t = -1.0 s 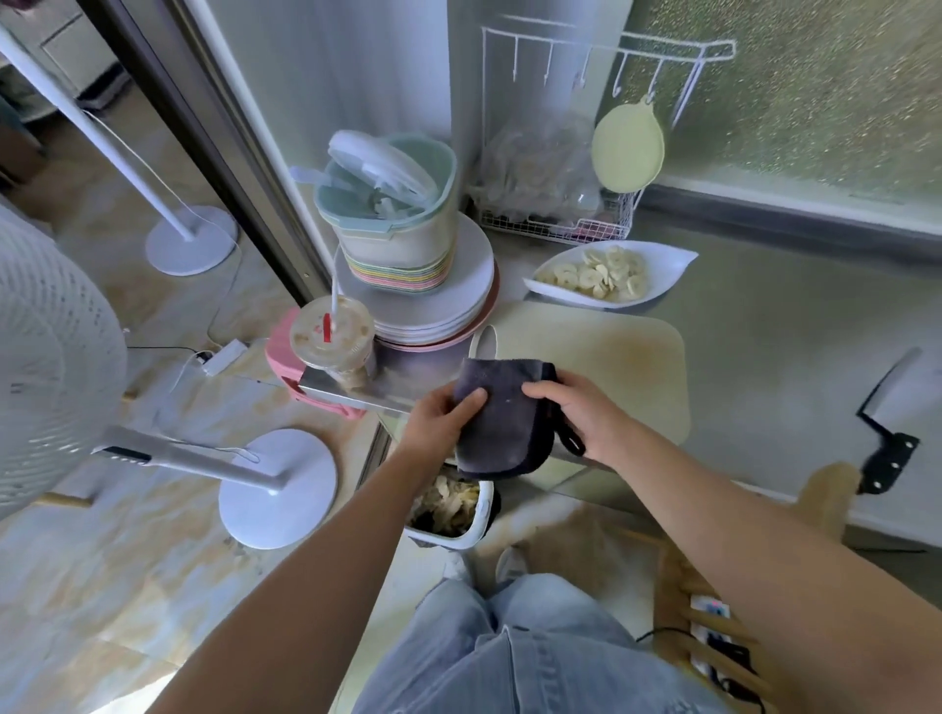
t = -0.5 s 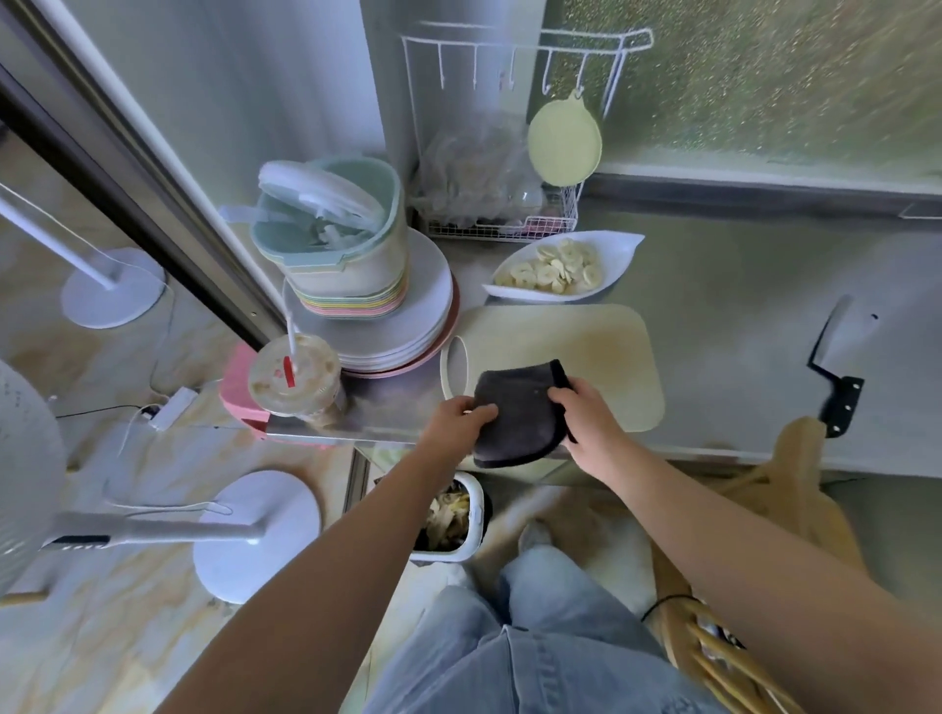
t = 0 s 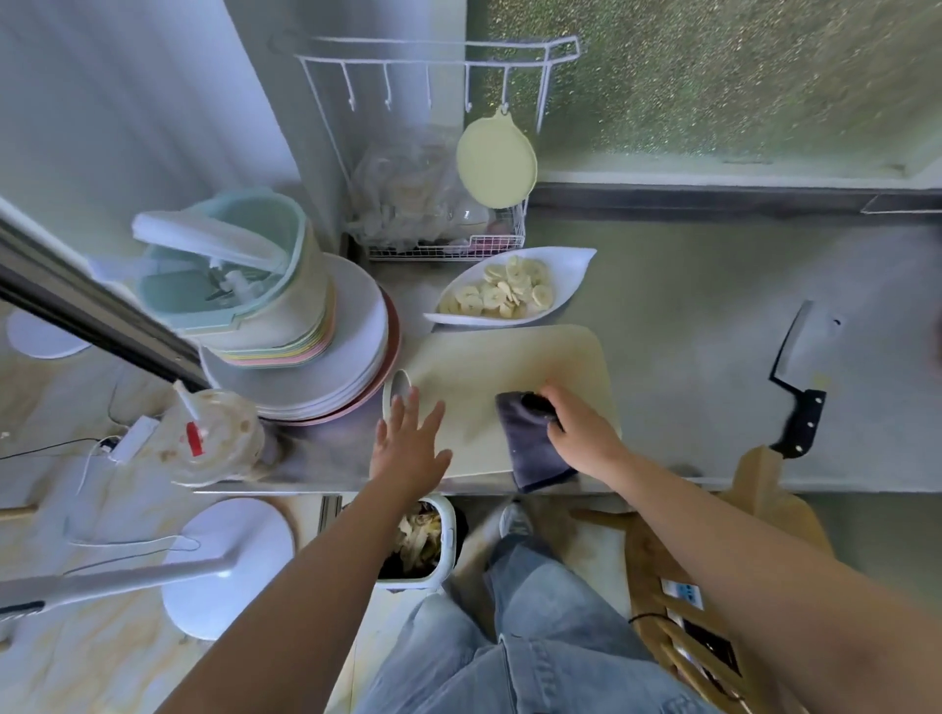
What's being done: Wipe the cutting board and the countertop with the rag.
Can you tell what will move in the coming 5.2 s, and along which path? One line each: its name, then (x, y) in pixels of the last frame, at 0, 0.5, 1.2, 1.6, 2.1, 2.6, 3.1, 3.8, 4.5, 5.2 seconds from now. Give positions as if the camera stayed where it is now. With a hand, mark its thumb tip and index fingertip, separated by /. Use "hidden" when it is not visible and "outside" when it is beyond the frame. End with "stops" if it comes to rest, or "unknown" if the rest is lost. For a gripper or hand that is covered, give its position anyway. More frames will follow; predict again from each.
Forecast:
dark gray rag: (531, 439) (597, 450) (664, 393) (624, 463) (524, 549) (549, 482) (595, 397) (578, 341) (591, 442) (597, 377)
cream plastic cutting board: (493, 395) (493, 395) (493, 395) (493, 395) (493, 395) (517, 408) (538, 406) (538, 414) (532, 411) (555, 412)
white leaf-shaped dish of banana slices: (512, 289) (512, 289) (512, 289) (512, 289) (512, 289) (512, 289) (512, 289) (525, 294) (543, 293) (542, 296)
left hand: (447, 447)/(440, 396) (505, 446)/(504, 400) (539, 472)/(510, 396) (536, 483)/(507, 394) (425, 474)/(418, 431) (440, 464)/(446, 445) (459, 354)/(447, 351) (444, 315)/(442, 323) (505, 414)/(472, 361) (515, 415)/(486, 352)
right hand: (550, 417)/(541, 393) (620, 422)/(615, 409) (687, 400)/(690, 371) (640, 478)/(631, 464) (548, 536)/(530, 526) (579, 460)/(564, 425) (618, 340)/(616, 375) (587, 310)/(592, 313) (549, 404)/(549, 349) (596, 326)/(593, 302)

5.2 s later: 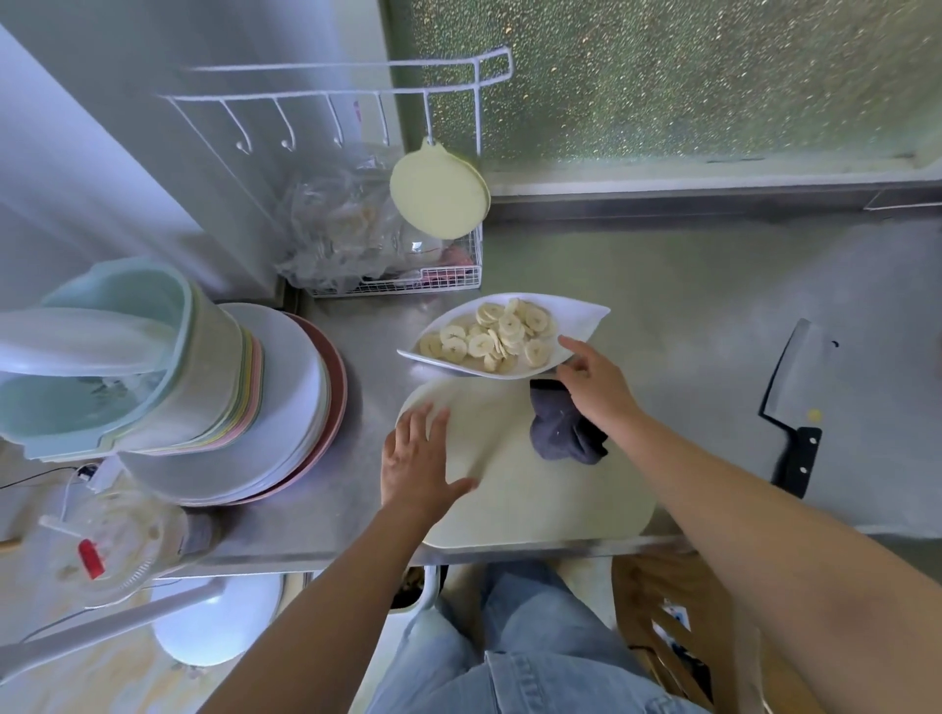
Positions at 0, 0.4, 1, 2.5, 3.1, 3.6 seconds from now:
dark gray rag: (565, 424) (568, 418) (479, 346) (440, 90) stops
white leaf-shaped dish of banana slices: (502, 336) (507, 336) (525, 320) stops
black-handled cleaver: (798, 408) (798, 408) (798, 408) (798, 408) (744, 356) (567, 254)
left hand: (476, 472)/(442, 402) (472, 464)/(439, 403) (481, 311)/(462, 277) (629, 410)/(638, 387) (598, 412)/(606, 394) (508, 280)/(512, 255)
right hand: (563, 368)/(560, 338) (578, 361)/(566, 346) (493, 322)/(486, 329) (732, 358)/(749, 351) (748, 391)/(776, 374) (619, 271)/(602, 256)

